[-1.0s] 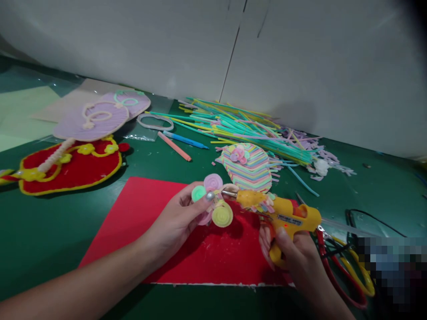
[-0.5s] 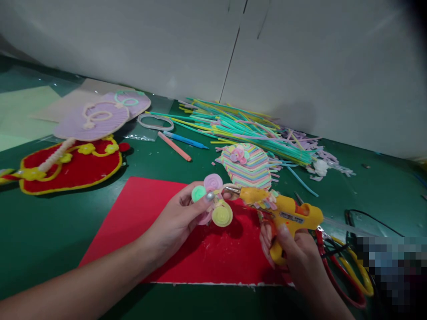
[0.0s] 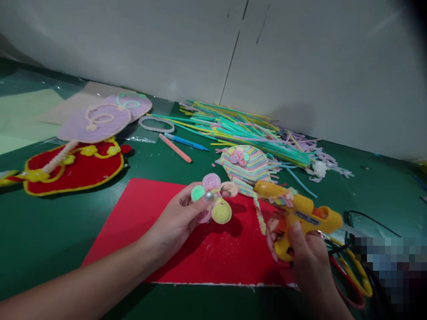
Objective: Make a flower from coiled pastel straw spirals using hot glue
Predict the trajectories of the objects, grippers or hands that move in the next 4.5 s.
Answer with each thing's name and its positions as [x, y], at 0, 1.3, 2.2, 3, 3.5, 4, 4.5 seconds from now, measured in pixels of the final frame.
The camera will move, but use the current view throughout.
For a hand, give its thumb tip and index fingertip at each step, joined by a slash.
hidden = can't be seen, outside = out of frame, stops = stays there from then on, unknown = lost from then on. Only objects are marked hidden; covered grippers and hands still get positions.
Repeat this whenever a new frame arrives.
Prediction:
pastel spiral flower: [213, 199] hidden [283, 222] [278, 219] [274, 217] [268, 213] [278, 222]

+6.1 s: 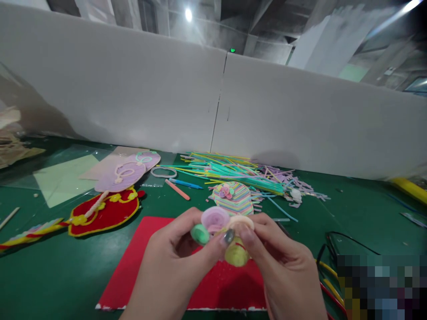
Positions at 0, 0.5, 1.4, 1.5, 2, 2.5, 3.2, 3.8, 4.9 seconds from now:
pastel spiral flower: [223, 235] [225, 238] [224, 236] [224, 236] [225, 236] [225, 237] [229, 224] [221, 212] [216, 205]
left hand: [232, 242]/[225, 234] [237, 239]/[230, 229] [231, 236]/[223, 227] [231, 236]/[223, 227] [232, 239]/[224, 226] [234, 243]/[226, 227] [238, 236]/[229, 217] [224, 215]/[218, 213] [218, 208]/[214, 203]
right hand: [237, 231]/[230, 229] [238, 234]/[231, 233] [239, 232]/[234, 237] [239, 233]/[235, 238] [240, 232]/[235, 236] [240, 232]/[234, 234] [245, 222]/[239, 220] [244, 211]/[236, 205] [228, 218]/[224, 214]

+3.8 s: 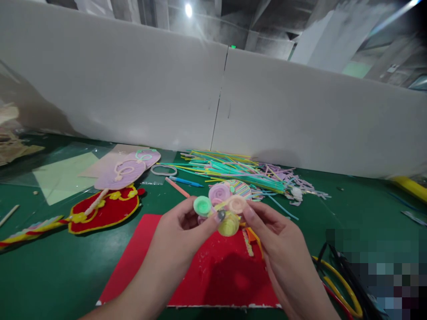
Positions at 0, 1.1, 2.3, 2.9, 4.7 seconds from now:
pastel spiral flower: [221, 210] [216, 202] [218, 226] [210, 221] [208, 222]
yellow hot glue gun: [254, 235] hidden [257, 229] [266, 217] [259, 218]
left hand: [224, 213]/[218, 211] [218, 205]/[214, 200] [220, 224]/[219, 221] [213, 217]/[213, 216] [211, 217]/[210, 218]
right hand: [245, 208]/[236, 203] [228, 216]/[224, 212] [256, 228]/[259, 229] [259, 226]/[271, 224] [248, 230]/[262, 228]

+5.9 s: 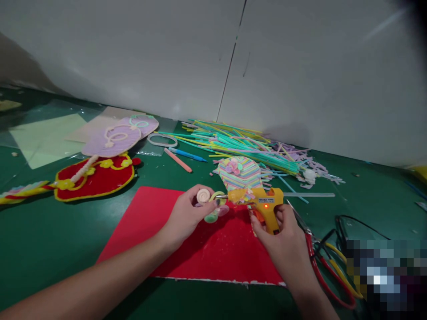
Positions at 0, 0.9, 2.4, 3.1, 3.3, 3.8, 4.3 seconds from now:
left hand: [221, 201]/[213, 198] [221, 204]/[216, 197] [222, 202]/[216, 189] [221, 203]/[216, 190] [222, 203]/[214, 193] stops

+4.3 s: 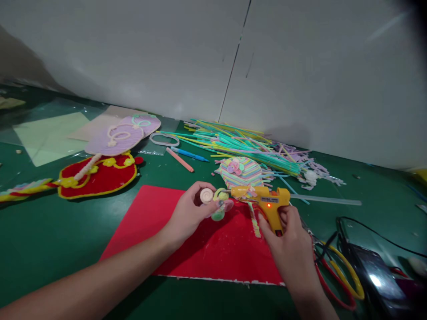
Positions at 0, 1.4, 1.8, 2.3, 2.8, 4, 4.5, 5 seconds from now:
pastel spiral flower: [217, 203] [222, 211] stops
yellow hot glue gun: [266, 200] [279, 204] stops
left hand: [223, 202]/[214, 193] [226, 215]/[223, 201] [228, 214]/[224, 201] [227, 213]/[223, 199] [226, 213]/[223, 199] [226, 214]/[223, 201] stops
right hand: [261, 215]/[271, 214] [234, 207]/[232, 210] [233, 208]/[233, 211] [230, 208]/[230, 208] [228, 207]/[228, 208] [233, 208]/[231, 203] stops

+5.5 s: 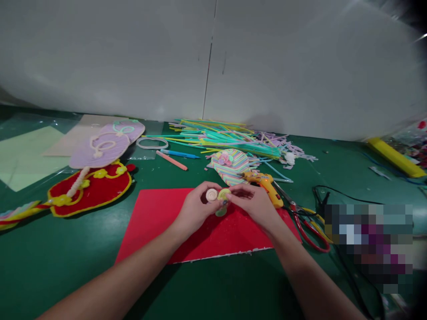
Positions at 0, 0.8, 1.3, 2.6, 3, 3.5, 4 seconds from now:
right hand: [227, 196]/[226, 193] [226, 195]/[226, 192] [230, 195]/[229, 188] [229, 197]/[227, 193] [232, 194]/[231, 189] [234, 192]/[231, 191] [244, 187]/[236, 190]

